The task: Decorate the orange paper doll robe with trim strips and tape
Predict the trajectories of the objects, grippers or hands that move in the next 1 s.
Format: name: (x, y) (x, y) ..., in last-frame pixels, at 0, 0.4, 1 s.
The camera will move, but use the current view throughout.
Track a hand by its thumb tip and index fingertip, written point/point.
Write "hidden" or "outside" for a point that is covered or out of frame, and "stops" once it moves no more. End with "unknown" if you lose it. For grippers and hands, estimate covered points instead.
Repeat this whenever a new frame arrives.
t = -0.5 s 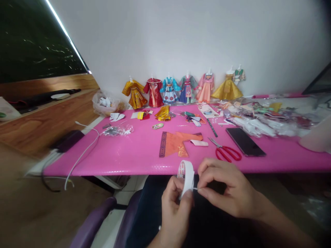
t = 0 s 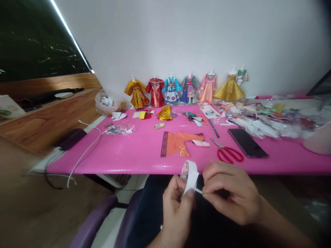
right hand: (207, 190)/(207, 199) (205, 198)/(204, 206) (205, 184)/(206, 193)

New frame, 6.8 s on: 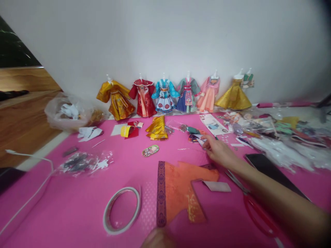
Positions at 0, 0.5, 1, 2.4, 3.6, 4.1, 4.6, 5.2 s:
small white tape piece: (201, 142) (198, 142) (197, 141) (193, 155) (192, 189) (195, 187) (192, 197) (198, 208)
right hand: (210, 150)/(201, 140) (207, 151)/(199, 146) (205, 150)/(199, 145) (204, 175)/(197, 160) (200, 199)/(195, 197) (199, 203)/(199, 198) (197, 203)/(198, 205) (201, 204)/(201, 212)

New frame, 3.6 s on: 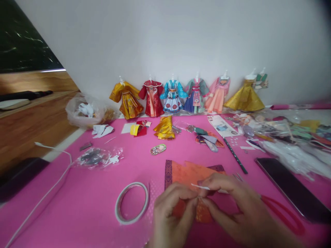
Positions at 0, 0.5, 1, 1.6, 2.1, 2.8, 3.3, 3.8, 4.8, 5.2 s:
small white tape piece: (200, 187) (204, 185) (201, 193) (207, 204) (221, 199) (207, 175) (195, 160) (175, 157) (175, 154) (181, 152)
thin patterned trim strip: (199, 205) (200, 206) (198, 208) (199, 207) (202, 203) (201, 205) (189, 199) (175, 189) (174, 187) (174, 182)
left hand: (193, 199)/(199, 203) (188, 202)/(199, 200) (192, 203)/(199, 198) (191, 203)/(200, 204) (192, 204)/(199, 212) (198, 210)/(202, 216) (193, 219)/(185, 203) (178, 216)/(176, 213) (172, 206)/(175, 198) (178, 195)/(177, 190)
right hand: (209, 197)/(204, 194) (208, 201)/(208, 195) (206, 199)/(208, 201) (209, 200)/(210, 207) (212, 197)/(223, 204) (202, 198)/(210, 177) (190, 173)/(198, 161) (174, 166)/(177, 158) (173, 163)/(177, 155) (175, 165)/(183, 152)

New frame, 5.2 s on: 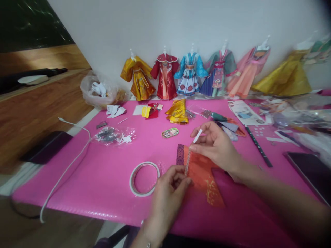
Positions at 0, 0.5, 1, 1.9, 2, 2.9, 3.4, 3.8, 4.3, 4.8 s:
small white tape piece: (198, 136) (180, 140) (179, 140) (182, 138) (182, 138) (179, 143) (181, 139) (181, 138) (178, 139) (177, 141)
thin patterned trim strip: (187, 165) (177, 168) (177, 167) (177, 168) (177, 168) (174, 171) (177, 169) (178, 168) (177, 165) (177, 165)
left hand: (190, 178)/(189, 173) (180, 183)/(177, 179) (176, 182)/(176, 180) (182, 218)/(185, 208) (181, 214)/(185, 203) (174, 181)/(175, 174) (176, 191)/(181, 186) (179, 185)/(179, 183) (177, 182)/(178, 186) (177, 183)/(178, 188)
right hand: (190, 148)/(200, 135) (179, 148)/(182, 140) (179, 147)/(181, 139) (181, 146)/(183, 138) (181, 146)/(183, 138) (174, 158)/(181, 141) (179, 150)/(183, 138) (180, 147)/(183, 138) (180, 147)/(179, 139) (180, 146)/(179, 141)

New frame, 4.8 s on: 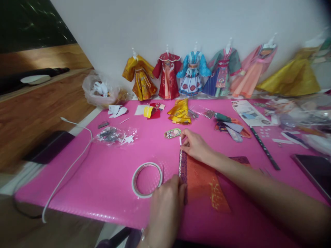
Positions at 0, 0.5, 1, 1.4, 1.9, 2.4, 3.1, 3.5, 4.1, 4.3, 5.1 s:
small white tape piece: (180, 141) (179, 141) (180, 141) (181, 142) (186, 130) (188, 181) (184, 188) (183, 188) (183, 191) stops
left hand: (181, 185)/(181, 190) (180, 199)/(183, 186) (181, 202)/(181, 189) (180, 202)/(182, 190) (180, 205)/(182, 192) unknown
right hand: (183, 147)/(182, 141) (182, 147)/(182, 141) (182, 146)/(182, 140) (181, 146)/(181, 142) (189, 138)/(189, 132) (190, 176)/(196, 183) (185, 182)/(188, 186) (183, 182)/(186, 187) (183, 185)/(185, 189) (182, 185)/(185, 190) (183, 182)/(184, 187)

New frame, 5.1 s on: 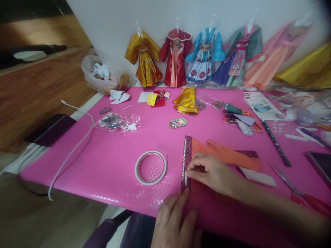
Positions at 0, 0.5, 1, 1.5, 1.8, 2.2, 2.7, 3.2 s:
left hand: (194, 222)/(195, 210) (196, 220)/(194, 203) (196, 218)/(194, 199) stops
right hand: (186, 172)/(188, 176) (187, 171)/(187, 175) (188, 171)/(187, 174) (188, 170)/(187, 174) (190, 169)/(189, 174) (192, 168)/(192, 171) (187, 174)/(191, 168) (190, 165)/(189, 164)

